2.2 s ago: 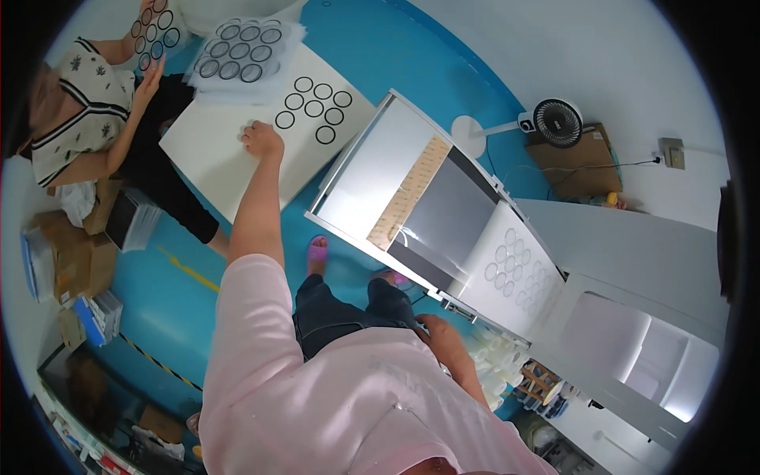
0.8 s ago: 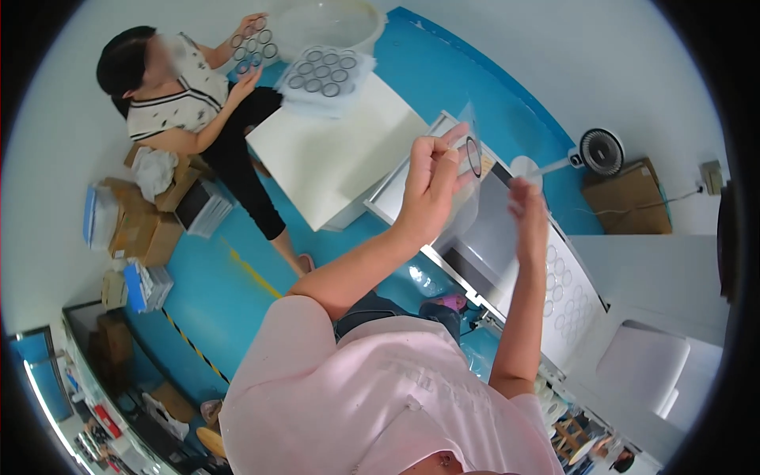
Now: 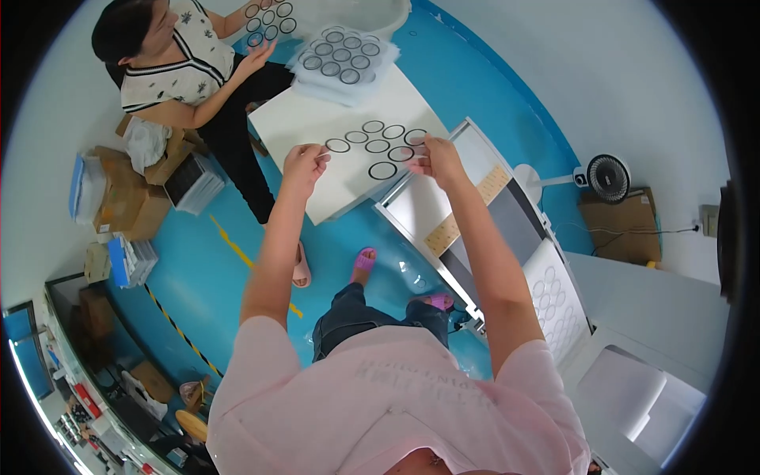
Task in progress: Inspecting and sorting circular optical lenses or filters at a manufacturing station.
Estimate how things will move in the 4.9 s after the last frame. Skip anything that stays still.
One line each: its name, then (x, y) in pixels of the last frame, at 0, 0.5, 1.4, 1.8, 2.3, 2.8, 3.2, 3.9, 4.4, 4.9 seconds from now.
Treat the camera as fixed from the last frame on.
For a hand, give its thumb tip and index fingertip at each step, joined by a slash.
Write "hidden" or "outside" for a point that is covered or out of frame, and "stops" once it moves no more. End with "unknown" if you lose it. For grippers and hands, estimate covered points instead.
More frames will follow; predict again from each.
clear film sheet with eight rings: (378, 146) (390, 135) hidden hidden hidden hidden hidden hidden hidden (240, 432)
left hand: (319, 146)/(319, 146) (346, 139)/(346, 133) (460, 224)/(464, 220) (420, 279)/(424, 277) (380, 300)/(386, 299) (355, 372)/(359, 367) (330, 410)/(332, 405) (306, 412)/(305, 407) outside/(284, 474) (263, 437)/(281, 454)
right hand: (428, 136)/(411, 141) (424, 127)/(425, 139) (423, 329)/(427, 329) (415, 373)/(413, 377) (326, 385)/(324, 382) (230, 352)/(228, 346) (253, 430)/(252, 425) outside outside outside

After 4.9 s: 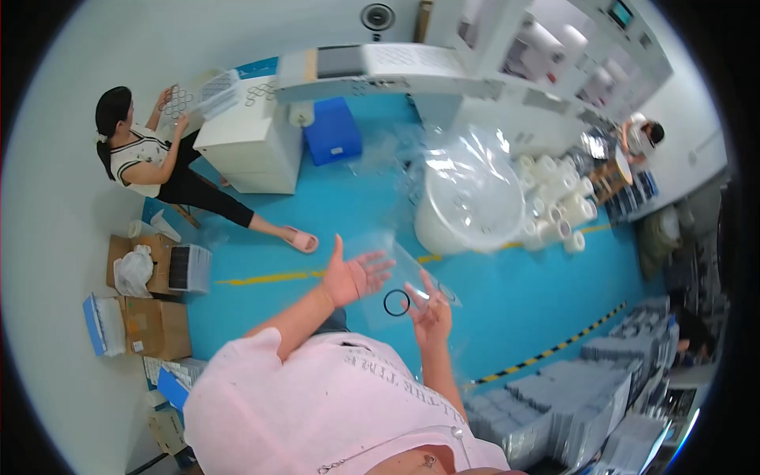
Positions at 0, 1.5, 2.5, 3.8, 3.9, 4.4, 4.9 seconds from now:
clear film sheet with eight rings: (259, 93) (240, 71) (245, 14) outside outside outside outside
clear film sheet with a row of three rings: (410, 285) (219, 130) (257, 131) (258, 119) stops
single black-rimmed ring lens: (397, 302) (248, 149) (276, 148) (267, 130) stops
left hand: (343, 238)/(385, 255) (211, 147)/(215, 163) (244, 146)/(246, 151) (318, 54)/(312, 54) (317, 53)/(312, 53) (323, 51)/(318, 48) (328, 41)/(325, 37)
right hand: (436, 299)/(431, 305) (269, 120)/(268, 120) (285, 23)/(284, 22) (344, 27)/(344, 24) (345, 26)/(345, 23) (358, 43)/(358, 42) (371, 65)/(370, 61)

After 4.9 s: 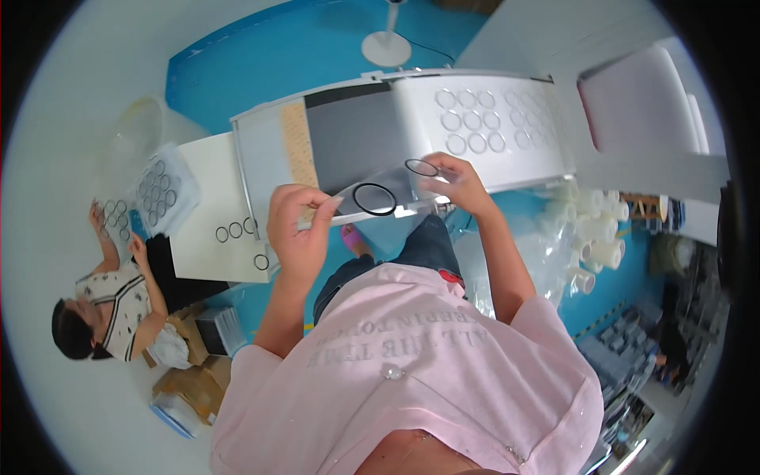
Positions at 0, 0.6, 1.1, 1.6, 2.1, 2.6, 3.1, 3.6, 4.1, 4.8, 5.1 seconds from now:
clear film sheet with eight rings: (389, 190) (274, 199) (357, 158) (416, 144) (403, 140) (407, 138) (410, 138) (412, 136) (416, 137) (424, 134) (430, 132)
left hand: (339, 205)/(328, 204) (243, 263)/(239, 279) (310, 182)/(305, 191) (381, 141)/(371, 148) (369, 139)/(358, 150) (399, 140)/(391, 113) (395, 139)/(388, 118) (386, 142)/(385, 122) (396, 146)/(362, 105) (389, 137)/(371, 102) (392, 137)/(378, 104)
right hand: (428, 190)/(425, 168) (306, 156)/(314, 152) (402, 129)/(408, 134) (453, 124)/(461, 132) (434, 118)/(442, 121) (436, 116)/(444, 117) (433, 136)/(431, 130) (429, 142)/(421, 126) (431, 146)/(416, 133) (455, 196)/(444, 185) (459, 214)/(449, 202)

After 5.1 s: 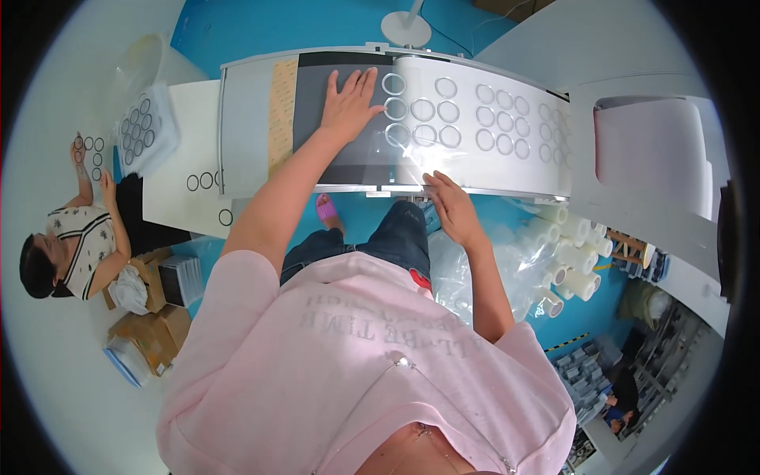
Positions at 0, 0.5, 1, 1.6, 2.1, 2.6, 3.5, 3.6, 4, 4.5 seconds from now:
clear film sheet with eight rings: (422, 110) (453, 113) stops
clear film sheet with a row of three rings: (208, 197) (208, 197) (225, 196) (214, 199) (201, 199) stops
single black-rimmed ring lens: (226, 217) (226, 217) (226, 217) (229, 216) (190, 221) (276, 158) (424, 116) (434, 91) (421, 64) (426, 68)
left hand: (381, 107)/(372, 71) (335, 125)/(323, 100) (230, 235)/(231, 249) (222, 226)/(225, 228) (218, 235)/(211, 244) (277, 182)/(254, 144) (430, 129)/(424, 116) (437, 107)/(433, 84) (440, 99)/(440, 77) (445, 100)/(441, 79)
right hand: (435, 198)/(427, 184) (496, 268)/(499, 253) (245, 244)/(242, 237) (237, 224)/(223, 212) (189, 220)/(190, 221) (294, 153)/(271, 150) (421, 186)/(464, 146) (425, 194)/(466, 157) (416, 212)/(458, 173) (416, 211)/(458, 171)

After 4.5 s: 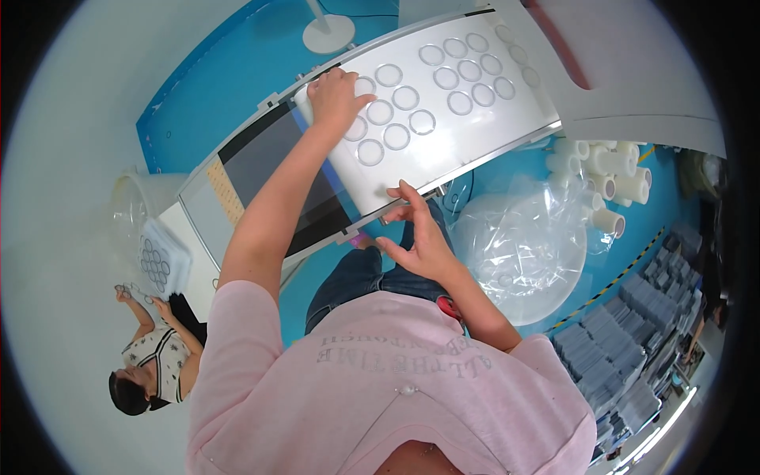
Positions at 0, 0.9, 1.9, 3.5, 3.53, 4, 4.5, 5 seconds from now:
left hand: (371, 99)/(355, 79) (272, 222)/(263, 217) (255, 301)/(248, 301) (334, 250)/(332, 253) (334, 248)/(332, 251) (347, 253)/(340, 257) (329, 218)/(326, 218) (402, 238)/(399, 232)
right hand: (385, 241)/(403, 182) (348, 248)/(329, 210) (286, 322)/(274, 321) unknown

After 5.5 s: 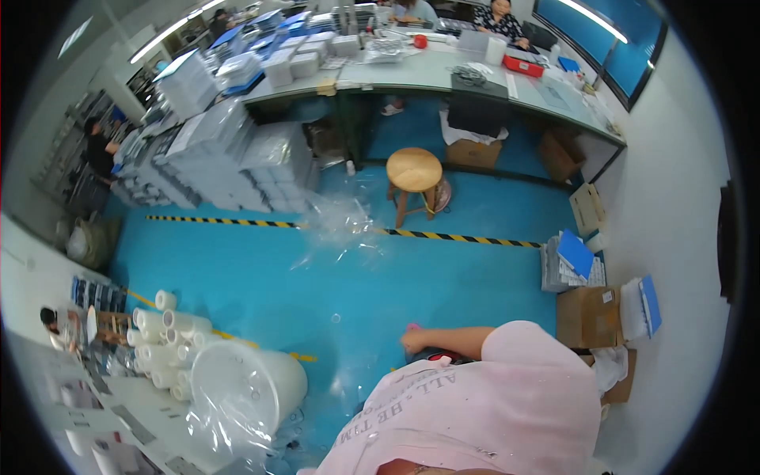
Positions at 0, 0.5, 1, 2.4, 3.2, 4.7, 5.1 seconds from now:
clear film sheet with black and silver rings: hidden hidden hidden hidden (429, 92) (449, 301) (463, 366)
clear film sheet with ring lenses: hidden hidden (385, 50) (385, 50) (385, 44) (388, 217) (393, 366)
left hand: (338, 407)/(338, 408) (365, 325)/(362, 327) (387, 228)/(386, 234) (443, 57)/(449, 58) (436, 94)/(433, 97) (466, 303)/(455, 301) (475, 364)/(464, 364)
right hand: (407, 351)/(411, 350) (449, 276)/(449, 279) (467, 167)/(466, 169) (461, 58)/(457, 54) (393, 43)/(394, 43) (385, 209)/(383, 204) (363, 362)/(360, 362)

